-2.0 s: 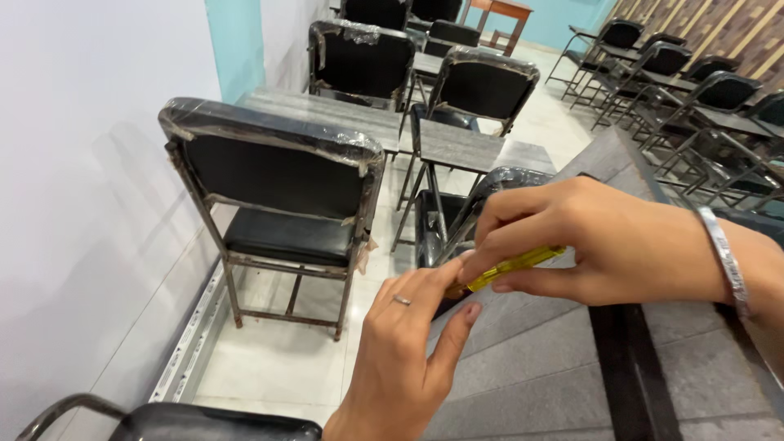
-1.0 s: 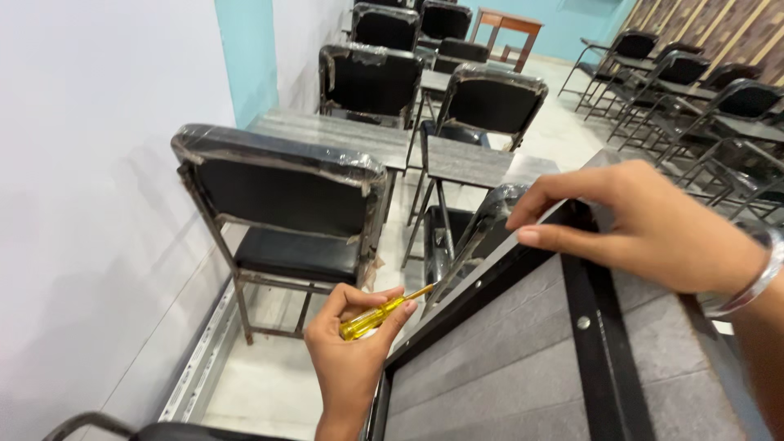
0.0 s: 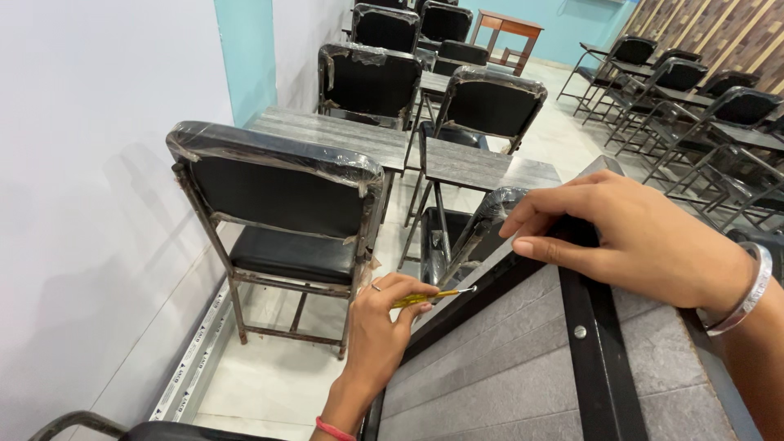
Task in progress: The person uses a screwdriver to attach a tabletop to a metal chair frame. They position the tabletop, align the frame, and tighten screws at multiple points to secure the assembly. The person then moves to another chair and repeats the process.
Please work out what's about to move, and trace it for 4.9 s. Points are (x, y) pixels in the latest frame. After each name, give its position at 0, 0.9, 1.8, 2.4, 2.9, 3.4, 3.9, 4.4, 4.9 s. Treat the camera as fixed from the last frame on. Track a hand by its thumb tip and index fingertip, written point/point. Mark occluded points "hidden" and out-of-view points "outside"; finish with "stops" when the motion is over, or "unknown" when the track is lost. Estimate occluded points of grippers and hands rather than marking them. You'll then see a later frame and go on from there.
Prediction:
yellow-handled screwdriver: (423, 298) (427, 287) (427, 281) (431, 279) (426, 295) (376, 334) (370, 351) stops
grey tabletop with black metal frame: (551, 349) (550, 348) (545, 345) (542, 349) (537, 350) (530, 357) (530, 361) stops
left hand: (427, 305)/(433, 291) (439, 294)/(407, 284) (439, 292)/(400, 282) (443, 290)/(404, 279) (439, 301)/(416, 303) (389, 330)/(375, 338) (372, 348)/(363, 357) (370, 342)/(365, 359) (377, 344)/(362, 350)
right hand: (511, 251)/(507, 234) (510, 245)/(505, 235) (511, 239)/(502, 232) (509, 239)/(505, 228) (508, 241)/(504, 225) (514, 233)/(507, 227) (495, 248)/(503, 235) (490, 249)/(493, 233) (497, 250)/(495, 238)

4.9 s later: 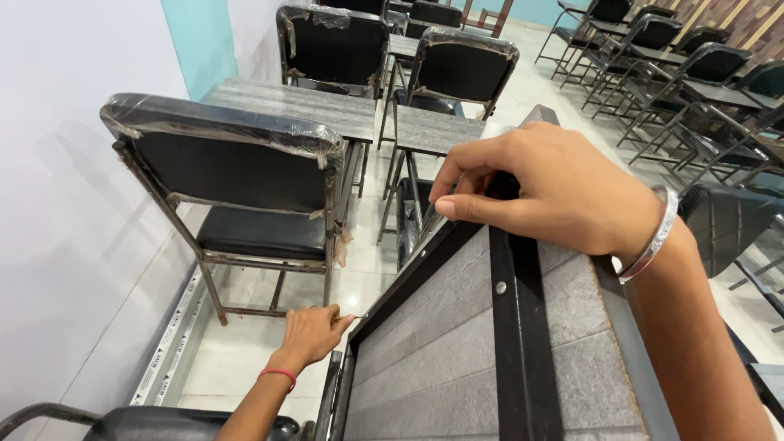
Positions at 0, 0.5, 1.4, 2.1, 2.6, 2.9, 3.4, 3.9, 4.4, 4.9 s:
yellow-handled screwdriver: (341, 320) (343, 318) (335, 324) outside outside outside outside outside outside outside
grey tabletop with black metal frame: (480, 325) (471, 325) (492, 329) (508, 309) (497, 283) (492, 276) (490, 270) (496, 263) (483, 266) (469, 278)
left hand: (350, 316)/(335, 323) (352, 316)/(337, 328) (338, 321)/(331, 343) outside outside outside outside outside outside outside
right hand: (442, 210)/(444, 198) (440, 214)/(440, 200) (439, 212)/(438, 201) (443, 198)/(449, 188) (448, 186)/(451, 179) (449, 182)/(454, 175) (450, 184)/(456, 175) (450, 175)/(453, 169) (452, 203)/(464, 208) (487, 405)/(493, 373)

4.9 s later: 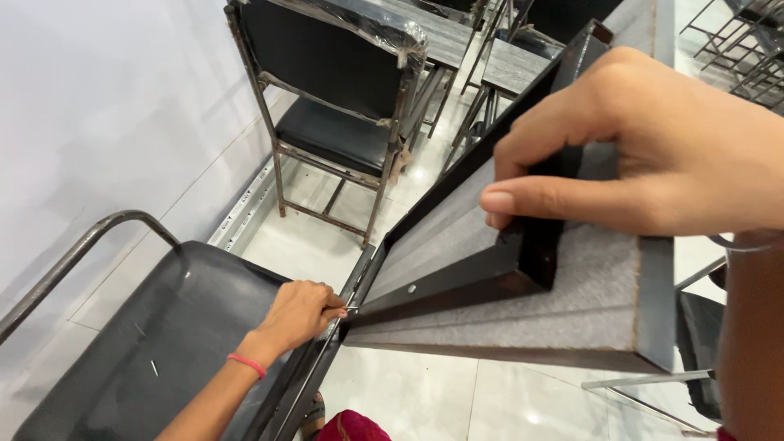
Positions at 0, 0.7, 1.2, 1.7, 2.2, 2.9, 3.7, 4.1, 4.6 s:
yellow-handled screwdriver: (333, 306) (307, 312) (338, 322) (291, 371) (259, 355) (245, 331) (256, 351) (259, 361) (267, 368)
grey tabletop with black metal frame: (514, 220) (500, 216) (511, 217) (522, 207) (492, 259) stops
left hand: (344, 312)/(342, 307) (342, 317)/(344, 314) (349, 316)/(342, 338) (300, 318)/(309, 333) (257, 299)/(272, 323) (228, 312)/(256, 305) (205, 363)/(176, 365) (210, 370)/(180, 356) (190, 392)/(183, 392)
right hand: (494, 207)/(508, 204) (505, 210)/(507, 207) (516, 210)/(523, 217) (519, 189)/(527, 195) (465, 243)/(448, 191) (249, 343)/(239, 319) (264, 359)/(259, 345) (266, 368)/(262, 355) (274, 375)/(270, 363)

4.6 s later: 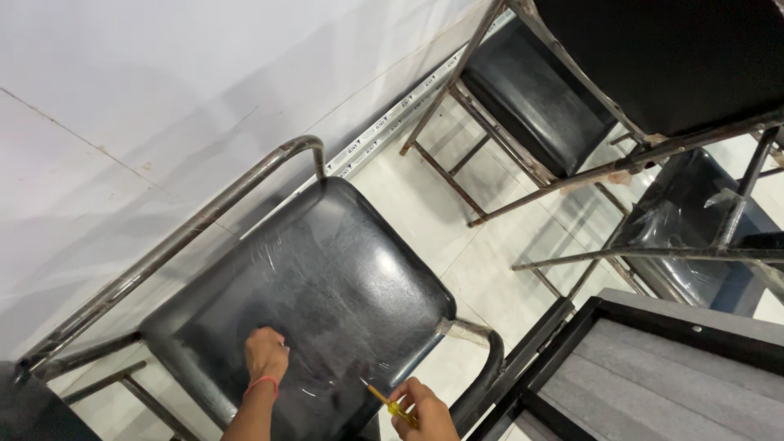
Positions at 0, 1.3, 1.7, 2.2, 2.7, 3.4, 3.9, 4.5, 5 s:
yellow-handled screwdriver: (391, 405) (453, 375) outside outside outside (476, 398) (453, 379) (442, 350) (433, 350)
small silver screw: hidden (414, 362) (445, 424) outside (467, 440) (412, 394) (384, 371) (339, 308) (313, 317)
left hand: (287, 344)/(281, 338) (398, 346)/(403, 336) (414, 375)/(421, 369) (448, 418)/(464, 413) (415, 381)/(424, 364) (463, 419)/(465, 406) (374, 352)/(376, 335) (334, 301)/(325, 301) (317, 332)/(306, 309)
right hand: (397, 420)/(396, 401) (442, 378)/(436, 354) outside/(455, 400) outside outside (463, 393)/(464, 410) (446, 383)/(453, 382) (437, 352)/(431, 345) (430, 355)/(430, 355)

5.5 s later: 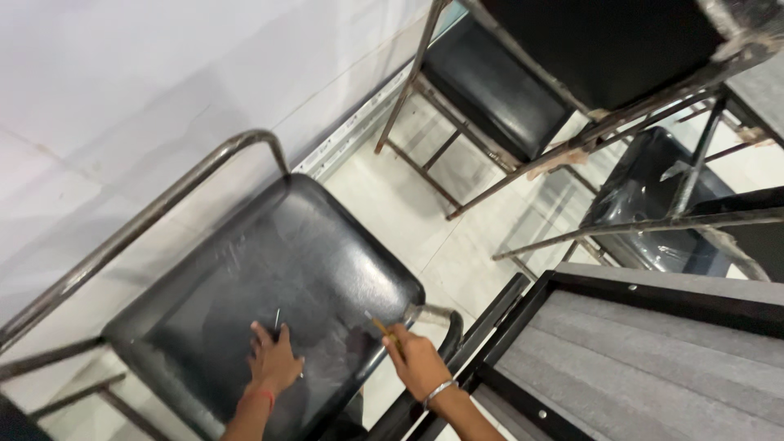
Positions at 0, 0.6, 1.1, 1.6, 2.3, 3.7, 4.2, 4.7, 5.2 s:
yellow-handled screwdriver: (387, 333) (381, 329) (378, 314) (483, 336) outside outside outside outside outside
grey tabletop with black metal frame: (655, 365) (655, 365) (655, 365) (655, 365) outside hidden hidden hidden hidden
left hand: (301, 358)/(281, 324) (376, 331)/(370, 319) (381, 306)/(392, 309) (500, 329)/(501, 328) outside/(636, 437) outside outside outside outside
right hand: (384, 339)/(388, 336) (388, 339)/(389, 318) (404, 356)/(434, 317) (512, 398)/(548, 368) outside unknown

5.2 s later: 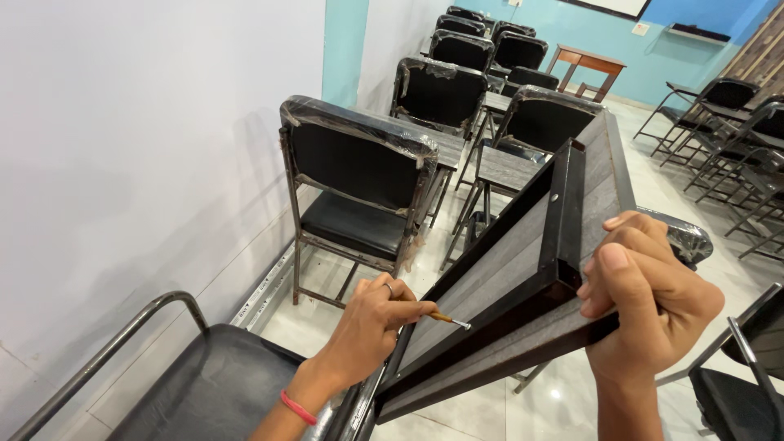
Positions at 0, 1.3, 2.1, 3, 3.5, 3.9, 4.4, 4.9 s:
left hand: (402, 316)/(435, 308) (413, 314)/(428, 312) (416, 315)/(419, 321) (439, 313)/(435, 317) (428, 327)/(424, 325) (424, 322)/(425, 325) (448, 322)/(406, 307) (445, 312)/(415, 288)

